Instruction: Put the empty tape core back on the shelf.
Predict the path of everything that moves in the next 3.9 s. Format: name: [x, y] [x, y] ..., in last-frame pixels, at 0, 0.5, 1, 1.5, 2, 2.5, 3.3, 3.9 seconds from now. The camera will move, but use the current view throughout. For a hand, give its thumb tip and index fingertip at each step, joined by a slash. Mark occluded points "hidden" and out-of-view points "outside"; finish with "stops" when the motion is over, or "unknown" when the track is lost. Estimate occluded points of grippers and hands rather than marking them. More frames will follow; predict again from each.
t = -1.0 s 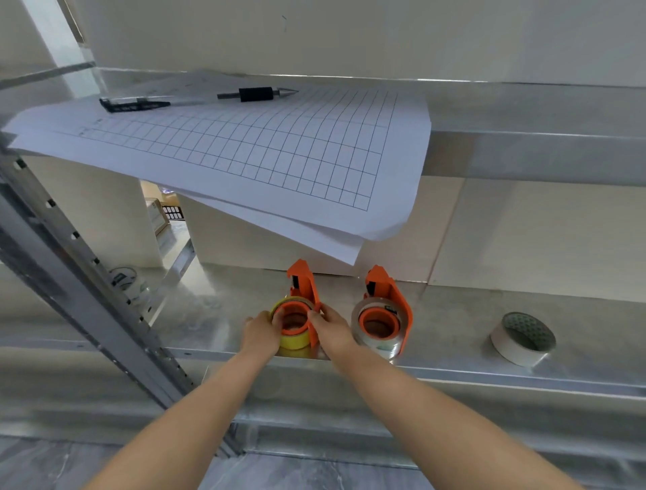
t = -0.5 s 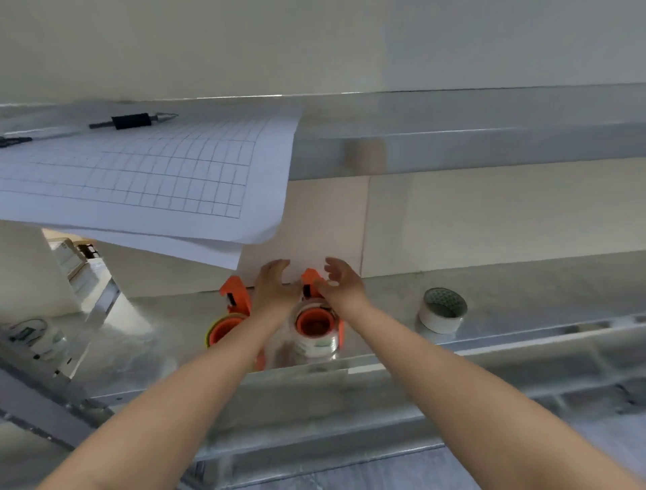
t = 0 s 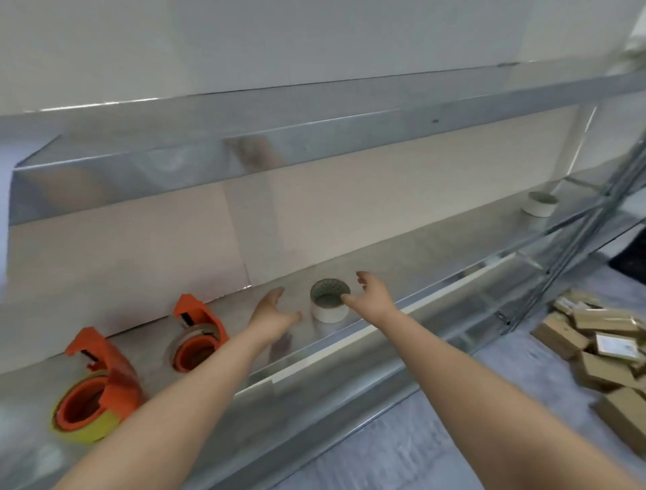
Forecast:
empty white tape core with green patterned inside: [330, 300] [331, 299] [399, 269] [527, 258] [591, 235] [616, 209] [587, 186] [570, 190]
left hand: [302, 313]/[281, 288] [337, 313]/[323, 293] [407, 284]/[388, 262] [534, 275]/[513, 252] [596, 250]/[573, 230] [620, 221]/[602, 207] [596, 193]/[575, 187] [582, 199]/[556, 191]
right hand: [340, 295]/[357, 273] [341, 313]/[350, 287] [403, 284]/[411, 262] [533, 275]/[539, 256] [597, 250]/[605, 234] [620, 220]/[628, 207] [594, 194]/[588, 182] [579, 200]/[571, 191]

